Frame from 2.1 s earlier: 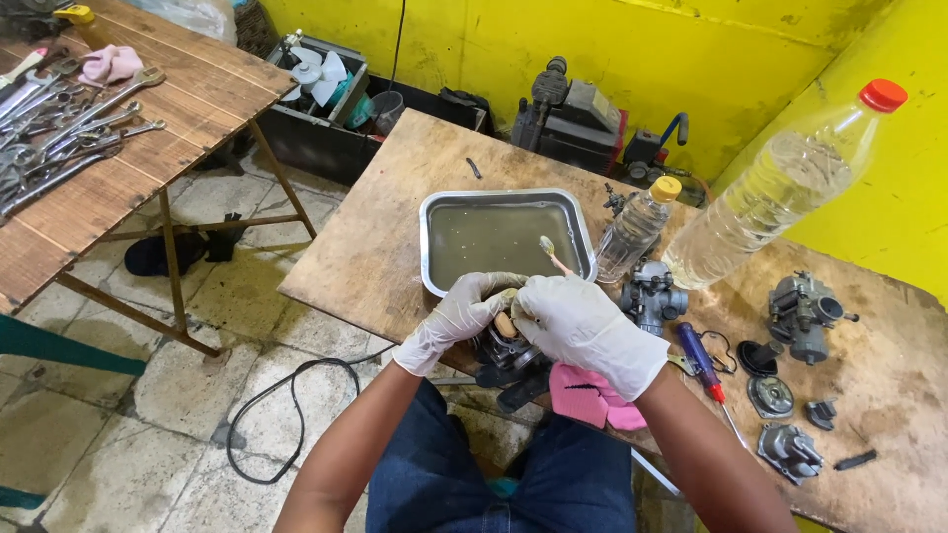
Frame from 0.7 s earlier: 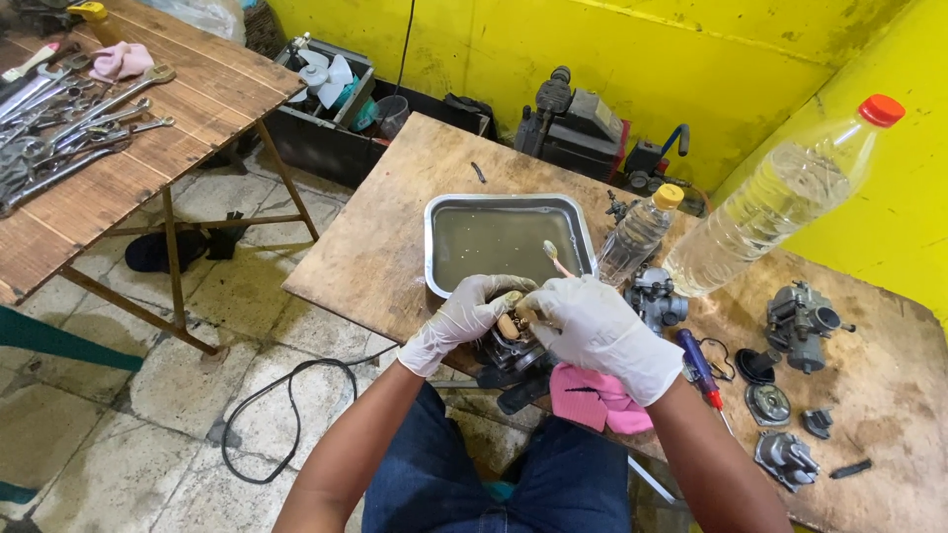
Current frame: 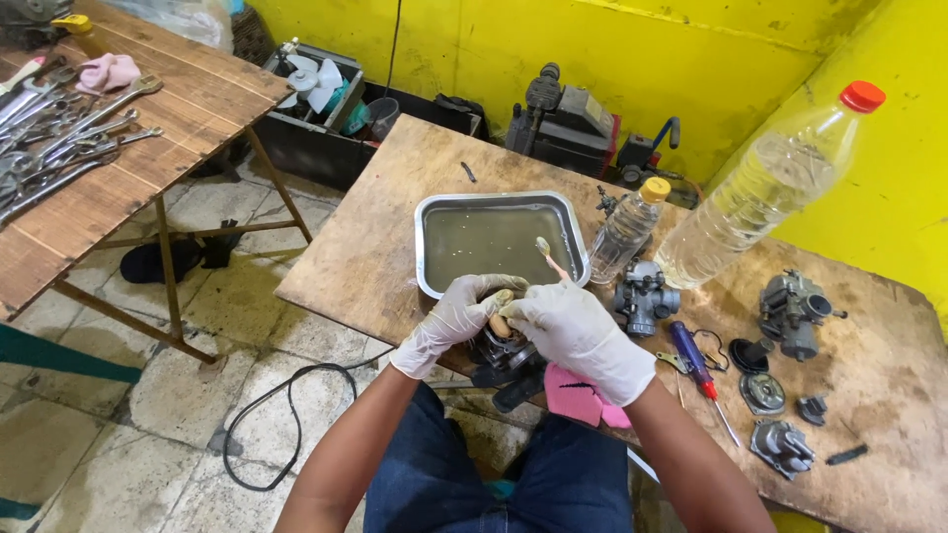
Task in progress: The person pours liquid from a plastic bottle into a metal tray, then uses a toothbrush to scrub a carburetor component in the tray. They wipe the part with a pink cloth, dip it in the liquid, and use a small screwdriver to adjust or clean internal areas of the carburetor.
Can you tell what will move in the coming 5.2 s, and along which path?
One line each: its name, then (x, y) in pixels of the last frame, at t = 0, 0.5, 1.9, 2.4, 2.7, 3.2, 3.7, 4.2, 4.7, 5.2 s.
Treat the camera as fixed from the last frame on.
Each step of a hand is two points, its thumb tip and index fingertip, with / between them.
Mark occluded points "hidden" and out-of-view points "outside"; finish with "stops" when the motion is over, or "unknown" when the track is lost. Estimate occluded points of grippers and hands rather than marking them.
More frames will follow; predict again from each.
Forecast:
purple-handled screwdriver: (702, 378) hidden (726, 321) (653, 298) (580, 280) (558, 276) (557, 274) (552, 275) stops
left hand: (512, 289)/(525, 282) (512, 289)/(526, 281) (505, 276)/(517, 264) (521, 281)/(530, 259) (493, 295)/(502, 275) (511, 326)/(512, 294) (513, 331)/(510, 296) stops
right hand: (509, 327)/(521, 320) (663, 328)/(671, 306) (763, 309)/(773, 284) (671, 277)/(717, 246) (587, 268)/(634, 209) (569, 273)/(608, 206) (570, 270)/(608, 205) (557, 274)/(593, 210) (562, 275)/(599, 213) (545, 280)/(588, 210)

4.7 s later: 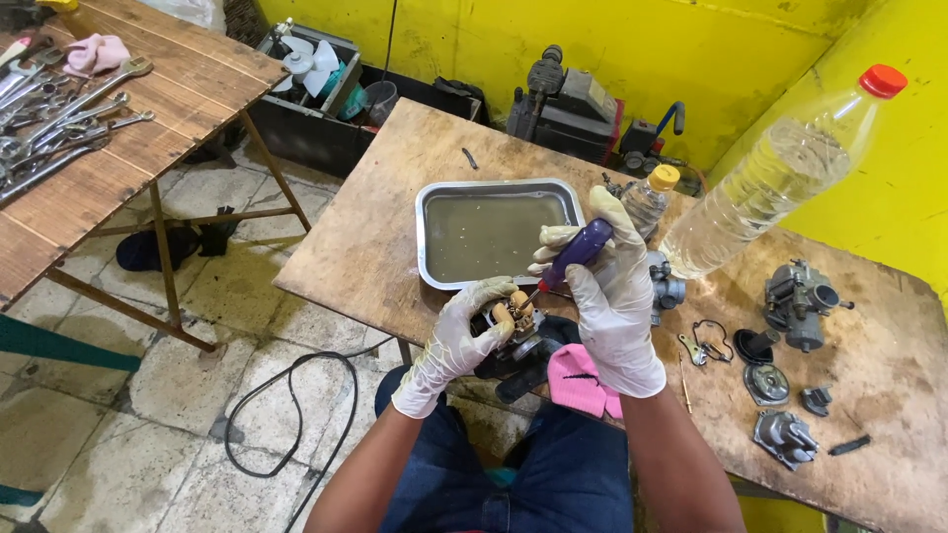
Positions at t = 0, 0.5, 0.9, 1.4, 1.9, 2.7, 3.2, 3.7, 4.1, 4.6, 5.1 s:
purple-handled screwdriver: (561, 268) (556, 270) (554, 273) (551, 281) (552, 279) (549, 285) (556, 279) (553, 282) stops
right hand: (570, 267)/(608, 202) (551, 272)/(597, 199) (546, 273)/(579, 212) (540, 274)/(560, 230) (533, 273)/(561, 219) (535, 271)/(546, 239) (539, 237)/(563, 266) (532, 228)/(547, 274) (583, 223)/(557, 237) (589, 229)/(558, 244) (586, 230)/(554, 249)

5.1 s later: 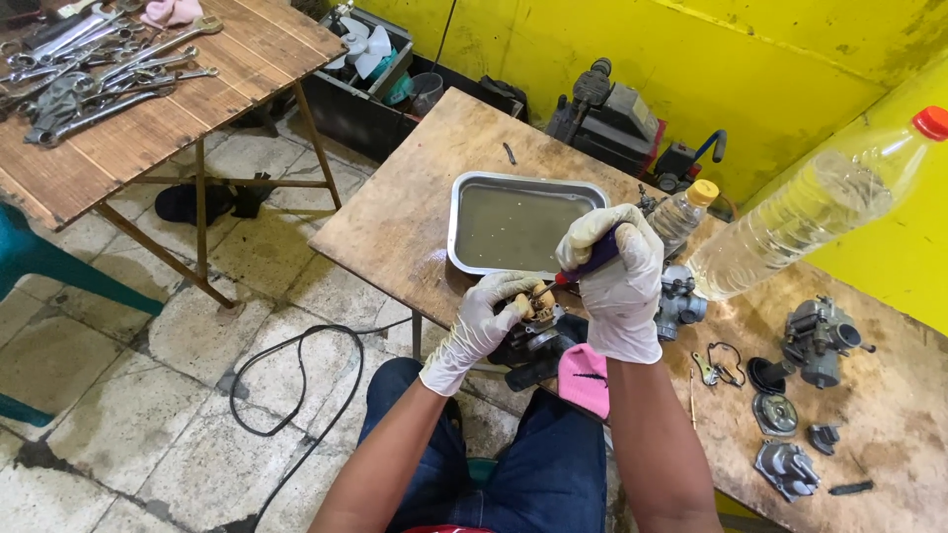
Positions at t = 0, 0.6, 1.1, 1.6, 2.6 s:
purple-handled screwdriver: (578, 268) (572, 269) (562, 268) (562, 257) (561, 255)
left hand: (530, 298)/(540, 280) (528, 298)/(539, 279) (530, 298)/(540, 280) (530, 298)/(541, 278) (532, 313)/(546, 299)
right hand: (624, 223)/(589, 238) (592, 236)/(582, 205) (554, 246)/(571, 212) (558, 230)/(579, 192) (572, 206)/(579, 185)

